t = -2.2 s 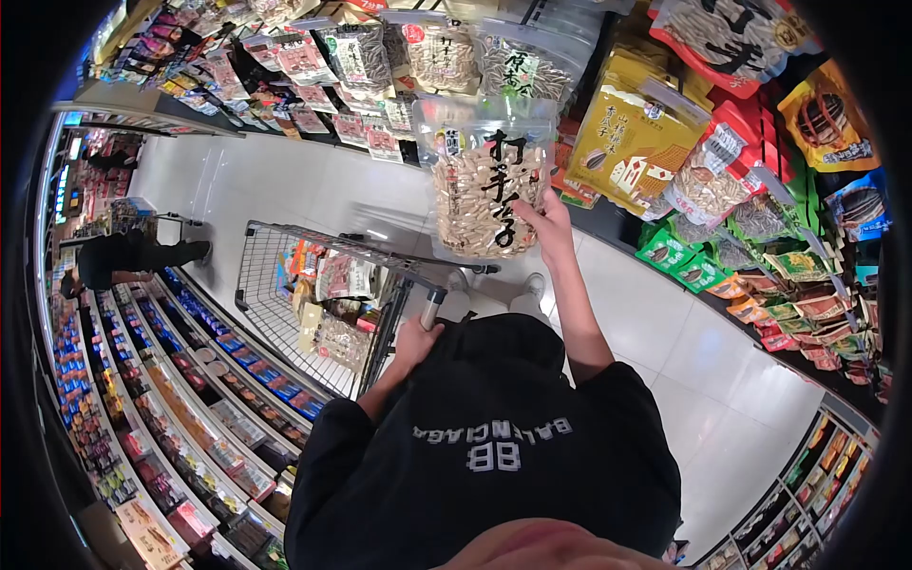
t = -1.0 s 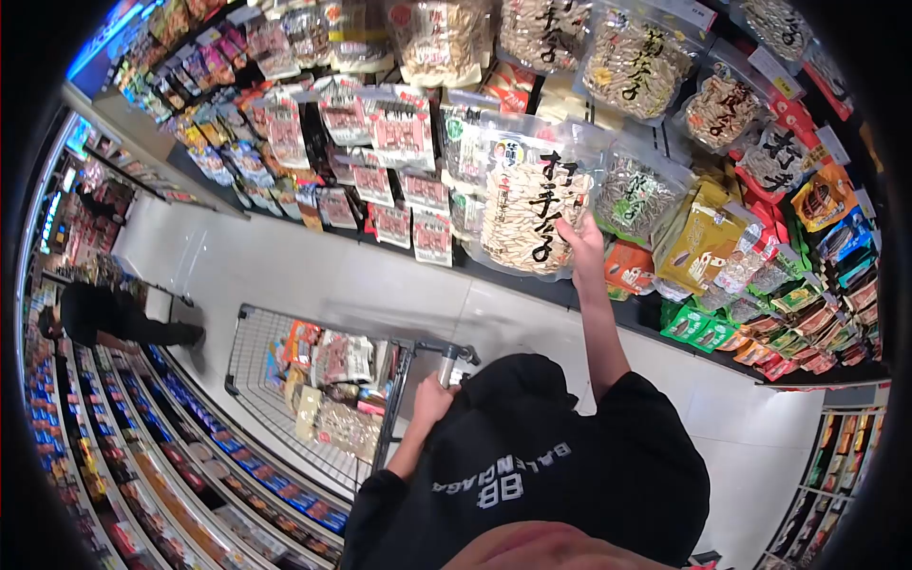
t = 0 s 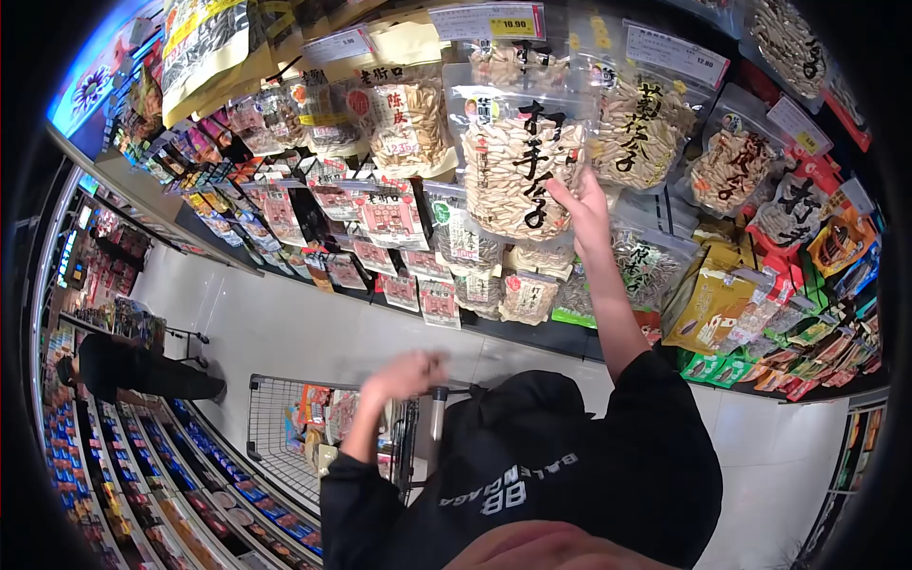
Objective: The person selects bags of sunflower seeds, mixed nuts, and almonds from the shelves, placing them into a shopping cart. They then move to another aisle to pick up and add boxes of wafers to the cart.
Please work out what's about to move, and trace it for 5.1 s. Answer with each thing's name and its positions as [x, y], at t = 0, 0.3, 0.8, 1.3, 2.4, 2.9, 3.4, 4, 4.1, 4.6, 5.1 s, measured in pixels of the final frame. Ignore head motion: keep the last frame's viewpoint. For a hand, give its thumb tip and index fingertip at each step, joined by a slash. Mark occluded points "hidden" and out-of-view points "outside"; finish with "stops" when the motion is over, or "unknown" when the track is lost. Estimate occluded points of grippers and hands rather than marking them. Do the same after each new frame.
clear bag of white sunflower seeds with black calligraphy: [522, 164] [518, 151] [506, 136] [509, 128] [515, 124] stops
cream bag of sunflower seeds with red round label: [369, 486] [369, 486] [369, 486] [369, 486] [369, 486] [385, 485] [375, 487] [310, 425] [325, 397] [482, 334] [522, 328]
left hand: [446, 373]/[444, 362] [443, 57]/[440, 59] [364, 48]/[405, 24] [363, 57]/[410, 27] [414, 428]/[417, 428] [343, 479]/[350, 485] [347, 475]/[345, 483] [286, 426]/[271, 422] [293, 409]/[281, 399] [399, 355]/[406, 343] [464, 334]/[479, 322]
right hand: [548, 183]/[563, 154] [536, 175]/[554, 147] [519, 156]/[531, 131] [532, 144]/[544, 124] [506, 215]/[521, 193] [303, 470]/[318, 454] [294, 451]/[313, 438] [363, 403]/[365, 393] [358, 401]/[357, 374] [451, 364]/[463, 342] [515, 350]/[531, 329]

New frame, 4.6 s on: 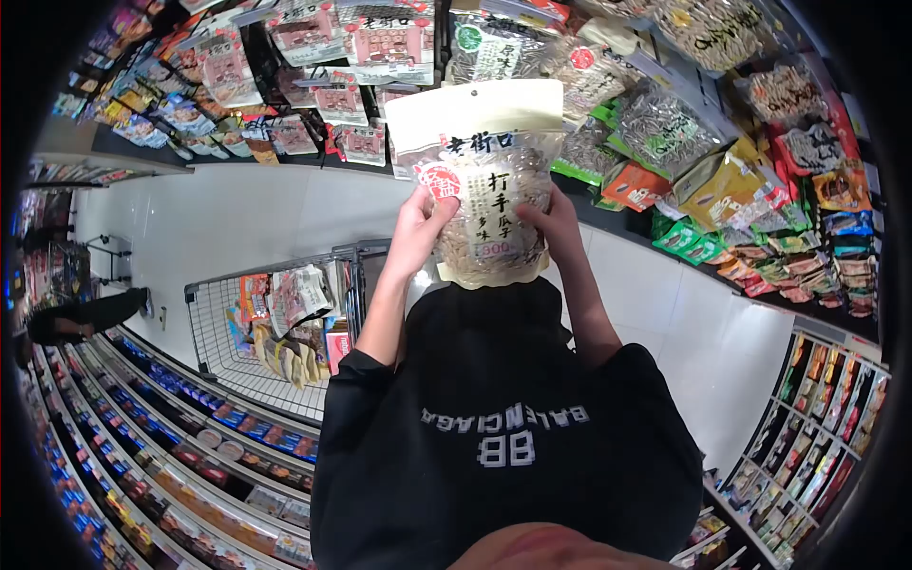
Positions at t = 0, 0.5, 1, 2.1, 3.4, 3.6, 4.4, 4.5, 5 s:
cream bag of sunflower seeds with red round label: [482, 182] [590, 173] [642, 161] [635, 123] [606, 93] [593, 94] [591, 80] stops
left hand: [455, 199]/[456, 183] [539, 170]/[550, 158] [636, 60]/[609, 42] [658, 32]/[666, 59] [640, 48]/[647, 66] [620, 69]/[629, 83] [451, 261]/[463, 262] [448, 261]/[460, 261] [445, 249]/[456, 251]
right hand: [515, 208]/[519, 182] [584, 194]/[590, 173] [634, 171]/[636, 158] [629, 125]/[634, 113] [611, 99]/[608, 95] [599, 110]/[595, 110] [642, 85]/[663, 77] [646, 75]/[655, 63] [626, 50]/[624, 44]

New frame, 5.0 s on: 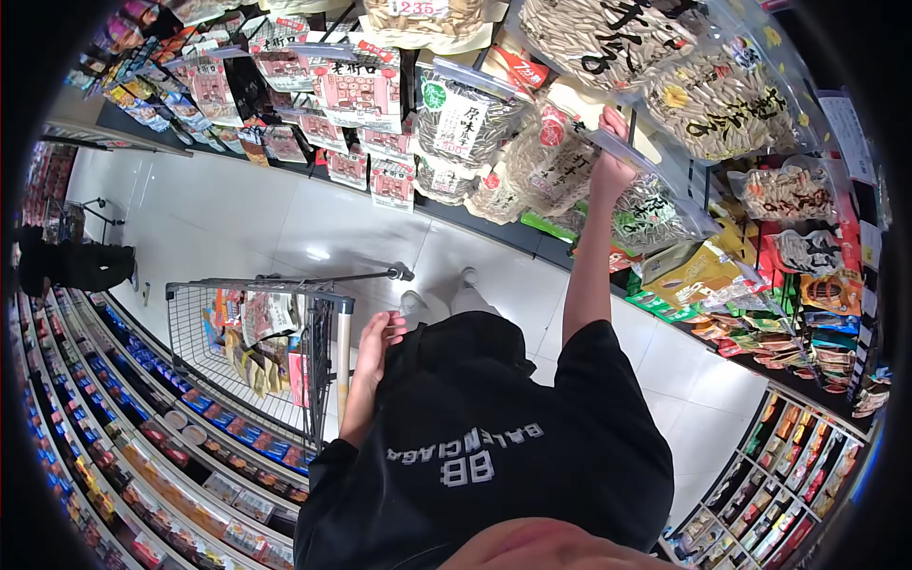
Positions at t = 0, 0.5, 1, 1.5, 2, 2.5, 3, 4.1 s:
cream bag of sunflower seeds with red round label: [559, 150] [567, 153] [575, 166] [570, 160] [566, 172] stops
wire shopping cart: [259, 349] [259, 349] [259, 349] [259, 349] [259, 349] [259, 349] [259, 349] [252, 370]
left hand: [385, 314]/[397, 314] [393, 307]/[405, 308] [412, 295]/[422, 298] [412, 290]/[423, 294] [404, 291]/[413, 293] [393, 293]/[404, 296] [370, 302]/[382, 302] [320, 356]/[314, 344]
right hand: [605, 126]/[604, 118] [603, 125]/[601, 111] [623, 176]/[644, 163] [618, 160]/[645, 148] [559, 209]/[600, 202] [618, 218]/[658, 234] [581, 223]/[609, 221] [315, 333]/[315, 331]

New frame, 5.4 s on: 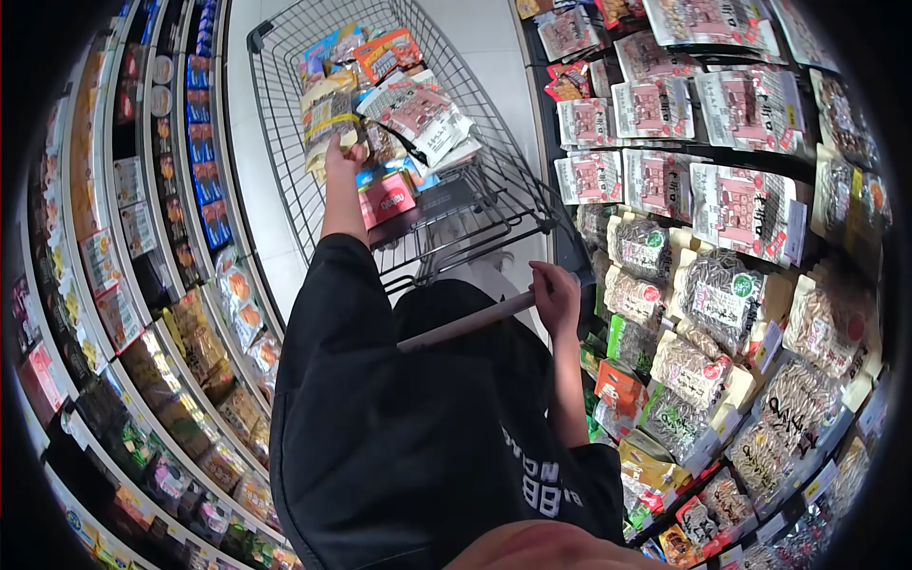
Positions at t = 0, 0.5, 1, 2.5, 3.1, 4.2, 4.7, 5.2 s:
bag of dark sunflower seeds with yellow band: [331, 114] [335, 110] [343, 106] [805, 200] [866, 233] [852, 224] [859, 213] [858, 208]
wire shopping cart: [406, 150] [424, 134] [433, 128] outside outside outside stops
left hand: [332, 131]/[344, 142] [327, 125]/[346, 129] [326, 129]/[340, 131] [556, 161]/[552, 129] [581, 108]/[556, 93] [768, 148]/[779, 130] [830, 199]/[821, 158] [817, 187]/[811, 157]
right hand: [537, 273]/[535, 266] [536, 267]/[536, 260] [539, 254]/[538, 252] [812, 233]/[814, 231] [877, 270]/[878, 267] [874, 280]/[878, 274] [875, 290]/[877, 285] [870, 285]/[873, 274]

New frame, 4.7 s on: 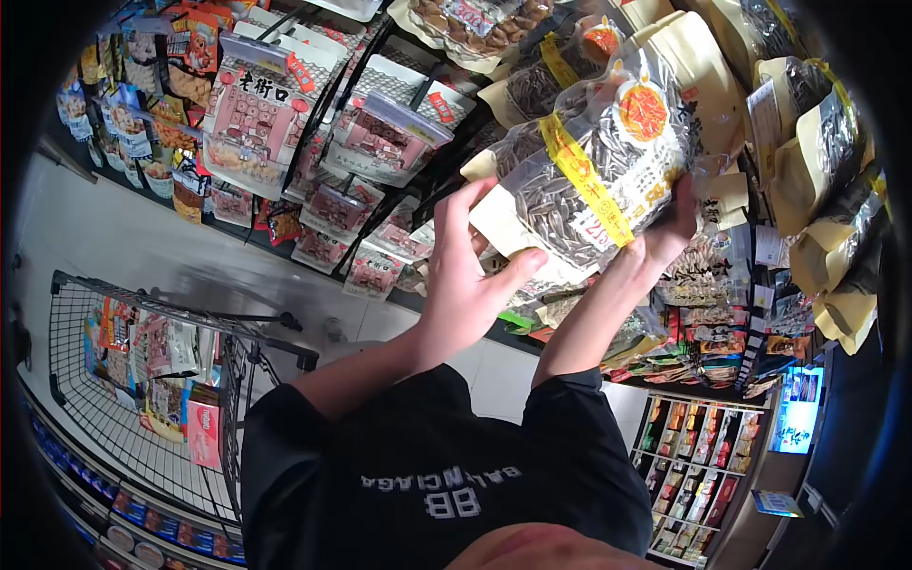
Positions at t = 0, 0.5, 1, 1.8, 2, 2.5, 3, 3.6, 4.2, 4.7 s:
bag of dark sunflower seeds with yellow band: [598, 164] [593, 153] [589, 145] [593, 124] [592, 125] [586, 143] stops
pink and white snack bag: [174, 346] [174, 346] [174, 346] [174, 346] [174, 346] [174, 346] [174, 346] [168, 345] [138, 377] [235, 351]
wire shopping cart: [160, 382] [160, 382] [160, 382] [160, 382] [160, 382] [160, 382] [160, 382] [137, 376] [149, 383] [147, 387]
left hand: [545, 258]/[494, 185] [519, 245]/[483, 193] [522, 225]/[479, 176] [521, 189]/[490, 144] [518, 190]/[487, 145] [460, 246]/[455, 231] [245, 397]/[238, 396] [170, 354]/[183, 361] [144, 396]/[153, 409] [231, 446]/[230, 437]
right hand: [682, 177]/[680, 149] [671, 180]/[666, 149] [674, 161]/[660, 133] [668, 144]/[656, 124] [664, 150]/[649, 129] [566, 249]/[612, 228] [354, 318]/[349, 301] [254, 394]/[254, 383] [256, 395]/[256, 385] [305, 348]/[277, 302]

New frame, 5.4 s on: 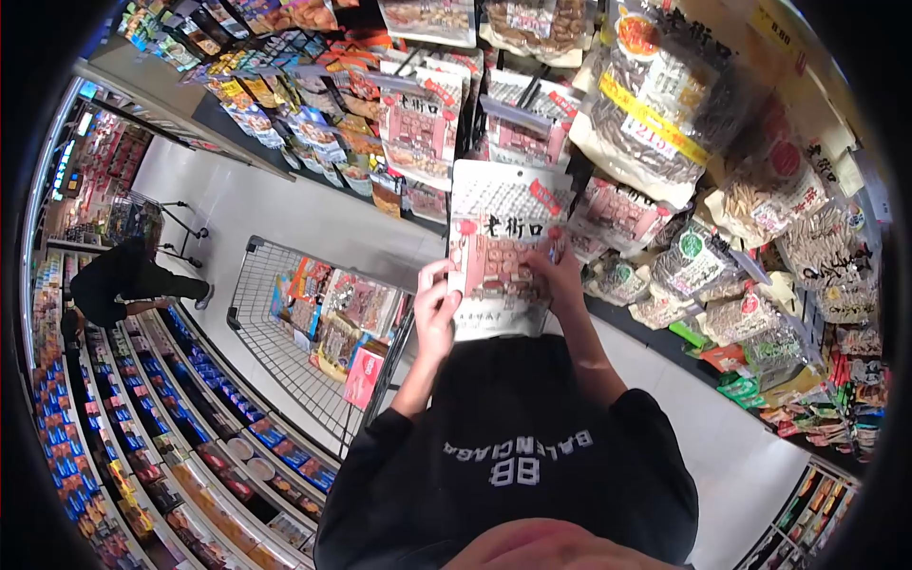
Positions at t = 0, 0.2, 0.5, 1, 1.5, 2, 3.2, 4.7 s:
pink and white snack bag: [504, 249] [502, 236] [521, 216] [533, 191] [530, 164] [520, 145] [529, 148] [529, 148]
wire shopping cart: [321, 328] [321, 328] [321, 328] [321, 328] [321, 328] [321, 328] [278, 309] [287, 280]
left hand: [459, 294]/[462, 296] [451, 271]/[450, 279] [452, 208]/[444, 198] [440, 104]/[468, 97] [438, 127]/[447, 97] [440, 199]/[462, 194] [343, 361]/[344, 372] [377, 321]/[376, 326]
right hand: [527, 256]/[543, 235] [522, 244]/[543, 226] [535, 227]/[554, 212] [532, 193]/[554, 170] [531, 171]/[555, 152] [532, 154]/[555, 145] [413, 339]/[416, 330] [420, 341]/[425, 337]

